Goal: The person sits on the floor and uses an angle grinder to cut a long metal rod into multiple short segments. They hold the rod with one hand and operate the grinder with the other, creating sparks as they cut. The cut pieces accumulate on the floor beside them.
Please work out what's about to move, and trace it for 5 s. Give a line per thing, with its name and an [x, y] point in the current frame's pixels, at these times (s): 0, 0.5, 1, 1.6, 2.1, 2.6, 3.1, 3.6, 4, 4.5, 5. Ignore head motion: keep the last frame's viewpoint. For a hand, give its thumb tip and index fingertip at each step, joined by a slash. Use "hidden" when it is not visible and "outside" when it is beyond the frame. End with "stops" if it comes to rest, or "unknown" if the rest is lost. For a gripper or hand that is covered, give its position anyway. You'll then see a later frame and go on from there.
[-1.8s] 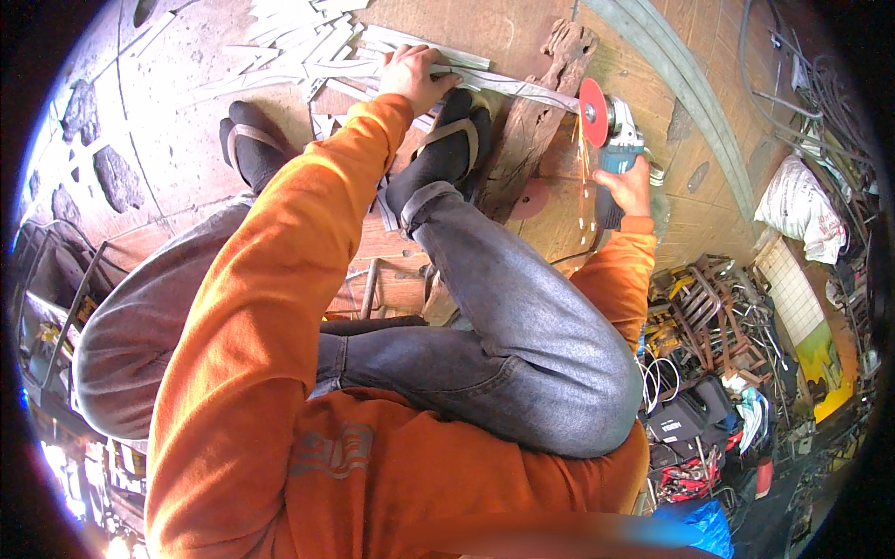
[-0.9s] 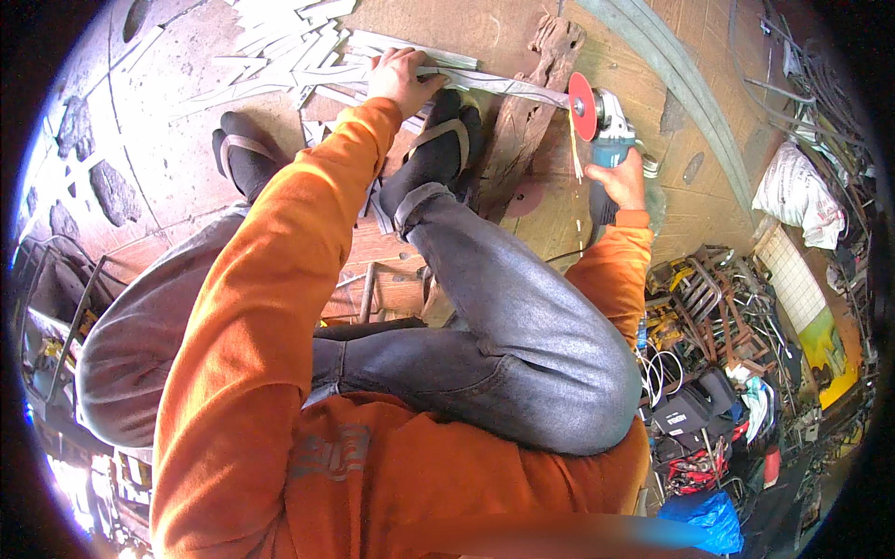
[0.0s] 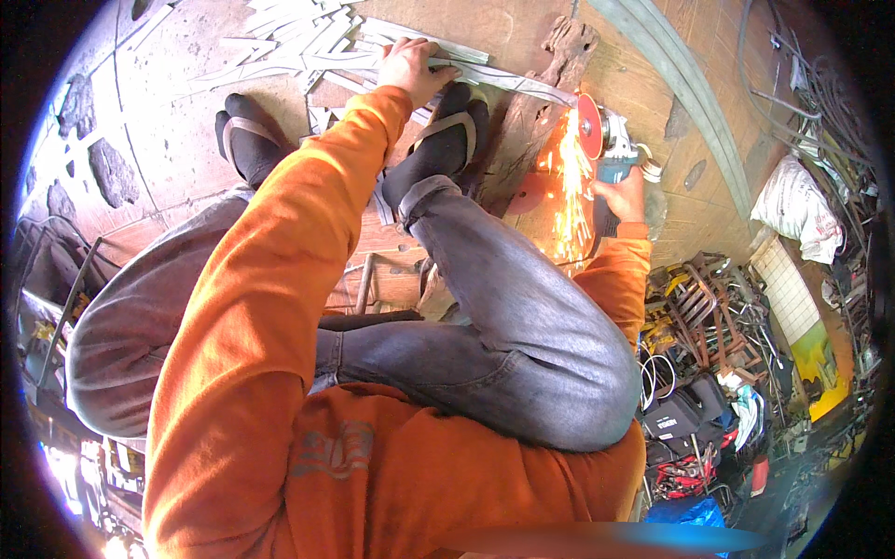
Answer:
angle grinder with red disc: [614, 161] [617, 147] [619, 168] [573, 187] [566, 187] [550, 188] [549, 189] [552, 189] [555, 186] [565, 185] [568, 181]
long flat metal strip: [399, 61] [401, 64] [403, 64] [444, 71] [416, 80] [411, 75] stops
left hand: [455, 75]/[440, 57] [456, 74]/[442, 58] [449, 77]/[441, 60] [470, 80]/[475, 61] [418, 85]/[412, 70] stops
right hand: [592, 182]/[602, 161] [596, 173]/[607, 155] [593, 189]/[606, 174] [542, 188]/[552, 184] [534, 188]/[551, 184] [518, 191]/[545, 182] [519, 192]/[546, 184] [521, 190]/[548, 184] [524, 189]/[548, 181] [533, 186]/[552, 179] [540, 180]/[559, 176]

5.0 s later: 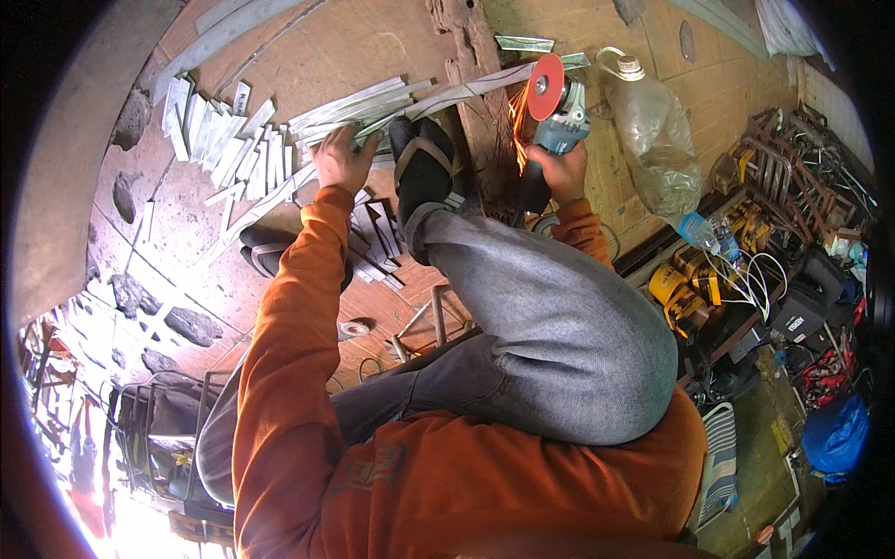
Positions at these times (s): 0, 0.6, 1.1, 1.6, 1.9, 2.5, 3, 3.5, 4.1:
angle grinder with red disc: [559, 130] [563, 123] [564, 119] [567, 112] [563, 123] [567, 112] [570, 109] [567, 118] [572, 109]
right hand: [532, 146]/[549, 130] [534, 139]/[549, 125] [535, 136]/[552, 118] [539, 129]/[553, 114] [535, 140]/[549, 124] [542, 133]/[555, 117] [541, 128]/[555, 112] [539, 138]/[551, 118] [543, 129]/[557, 111]

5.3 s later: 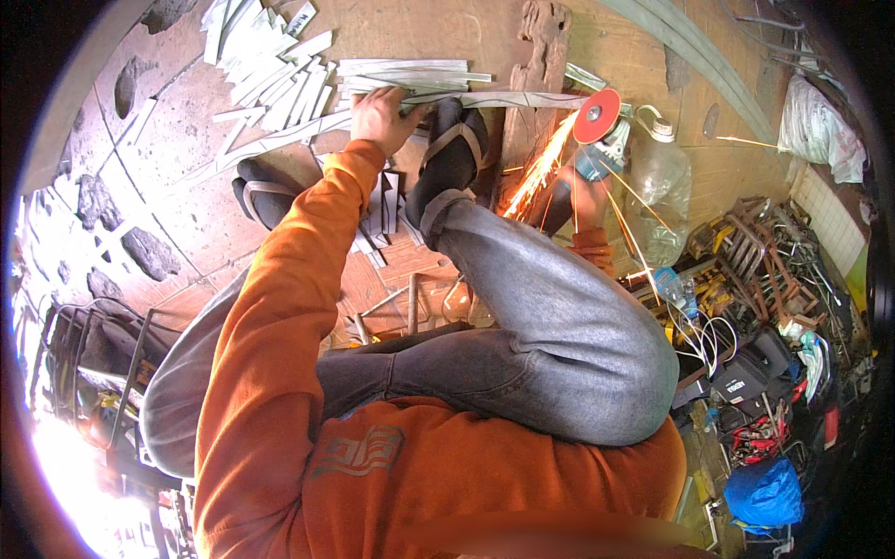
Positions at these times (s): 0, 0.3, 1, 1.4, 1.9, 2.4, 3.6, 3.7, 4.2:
angle grinder with red disc: [597, 157] [593, 163] [598, 154] [593, 163] [596, 155] [602, 146] [586, 159] [592, 151] [603, 181]
long flat metal strip: [400, 105] [400, 105] [400, 104] [399, 105] [401, 104] [401, 104] [400, 104] [401, 103] [418, 101]
left hand: [423, 110]/[405, 100] [423, 110]/[405, 98] [421, 112]/[405, 99] [423, 110]/[405, 99] [423, 110]/[406, 99] [422, 110]/[407, 97] [422, 109]/[406, 98] [422, 109]/[405, 98] [442, 101]/[432, 91]
right hand: [564, 169]/[576, 158] [562, 171]/[581, 156] [566, 165]/[582, 152] [564, 170]/[577, 158] [565, 167]/[578, 155] [571, 159]/[583, 149] [560, 173]/[572, 160] [566, 169]/[577, 155] [580, 194]/[592, 178]

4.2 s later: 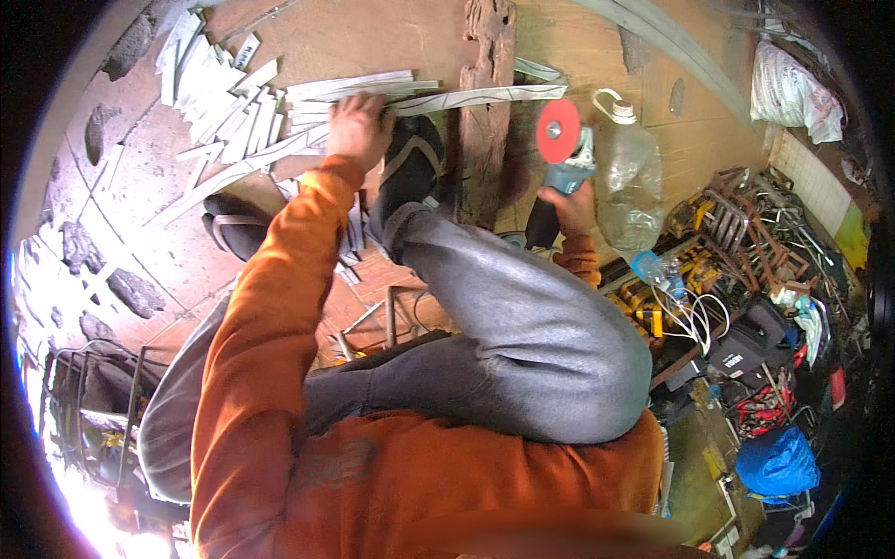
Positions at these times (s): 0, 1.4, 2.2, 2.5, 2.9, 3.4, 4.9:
angle grinder with red disc: [566, 172] [585, 152] [583, 149] [582, 148] [581, 142] stops
right hand: [544, 188]/[556, 171] [576, 180]/[587, 152] [574, 177]/[585, 152] [572, 175]/[579, 153] [569, 169]/[580, 146] [569, 165]/[577, 143] [566, 161]/[570, 144]

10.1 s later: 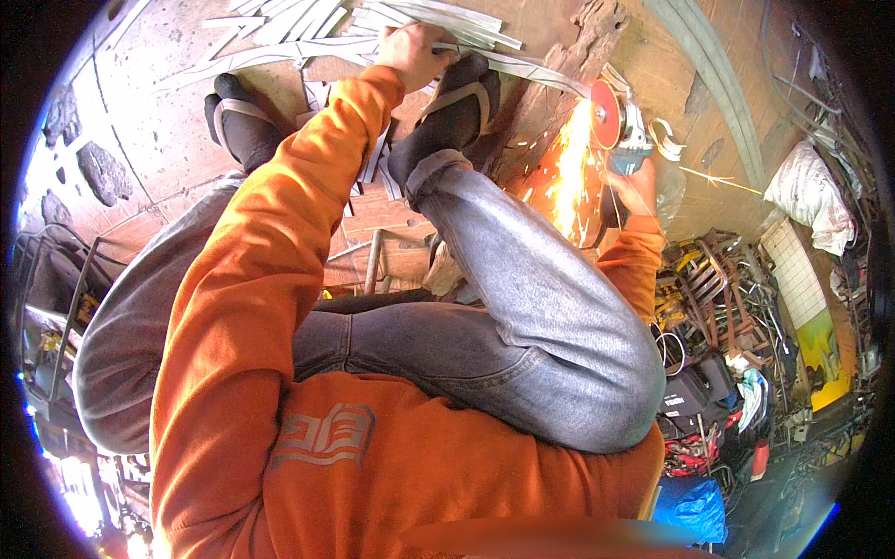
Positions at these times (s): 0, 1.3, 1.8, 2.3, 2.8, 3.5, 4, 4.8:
angle grinder with red disc: [626, 154] [626, 148] [599, 173] [573, 164] [573, 166] [571, 166] [578, 164] [590, 156]
long flat metal strip: [410, 48] [408, 48] [457, 50] [420, 44] stops
left hand: [455, 57]/[449, 41] [451, 57]/[445, 43] [493, 55]/[501, 46] [420, 56]/[420, 37] [426, 58]/[425, 37] stops
right hand: [601, 168]/[610, 152] [603, 169]/[618, 152] [574, 181]/[584, 170] [542, 164]/[556, 159] [540, 168]/[558, 161] [539, 167]/[561, 161] [547, 166]/[564, 159] [561, 154]/[578, 150]

